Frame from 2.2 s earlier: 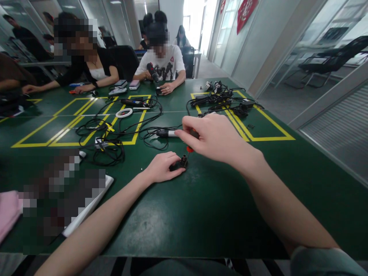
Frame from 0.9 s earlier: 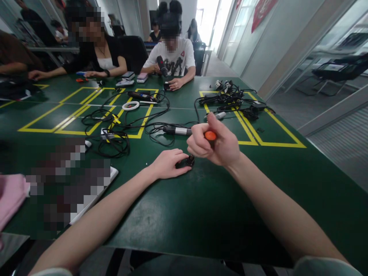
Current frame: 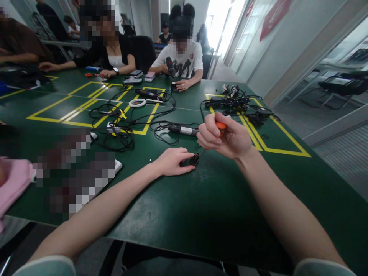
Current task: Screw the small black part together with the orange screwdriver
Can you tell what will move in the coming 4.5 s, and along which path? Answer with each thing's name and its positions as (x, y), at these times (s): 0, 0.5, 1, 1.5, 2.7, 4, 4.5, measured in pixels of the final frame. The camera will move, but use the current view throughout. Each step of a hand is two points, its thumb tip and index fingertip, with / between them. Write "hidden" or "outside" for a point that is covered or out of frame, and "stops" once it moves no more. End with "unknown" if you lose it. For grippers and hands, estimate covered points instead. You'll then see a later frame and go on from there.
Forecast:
left hand: (194, 167)/(191, 163) (187, 158)/(190, 161) (187, 155)/(188, 161) (189, 152)/(185, 161) stops
right hand: (213, 110)/(221, 136) (211, 104)/(218, 130) (207, 102)/(211, 134) (206, 115)/(212, 130) (211, 104)/(211, 134) (205, 112)/(208, 131) (206, 114)/(209, 127)

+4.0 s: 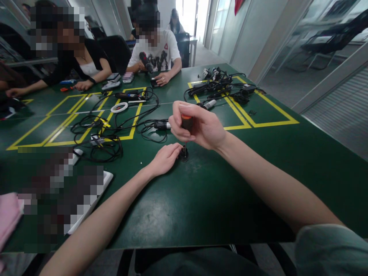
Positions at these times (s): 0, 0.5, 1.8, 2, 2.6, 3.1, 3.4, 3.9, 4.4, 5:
left hand: (181, 147)/(178, 156) (181, 147)/(179, 156) (181, 147)/(179, 156) (181, 147)/(179, 156) (181, 146)/(177, 157) (181, 147)/(178, 157) (181, 147)/(178, 157) (178, 157)/(183, 156) (188, 161)/(183, 158) (187, 162)/(182, 158)
right hand: (173, 105)/(182, 124) (175, 107)/(183, 120) (176, 103)/(185, 122) (176, 111)/(185, 122) (178, 107)/(186, 119) (177, 103)/(185, 121) (172, 103)/(187, 127) (176, 107)/(184, 119) (177, 103)/(187, 120) (174, 97)/(183, 117)

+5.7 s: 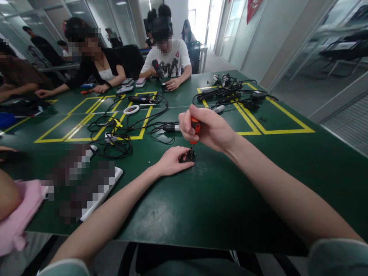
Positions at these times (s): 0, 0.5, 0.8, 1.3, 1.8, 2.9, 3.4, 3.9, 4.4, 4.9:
orange and black screwdriver: (195, 130) (195, 127) (200, 125) (202, 125) (194, 127) (198, 129) (199, 126) (202, 123) (201, 123) (199, 126)
right hand: (185, 105)/(190, 132) (191, 97)/(189, 123) (195, 90)/(194, 120) (191, 94)/(198, 120) (185, 101)/(186, 128) (185, 107)/(193, 129) (187, 98)/(193, 124) (192, 93)/(195, 125) (189, 97)/(196, 127) (183, 104)/(198, 136)

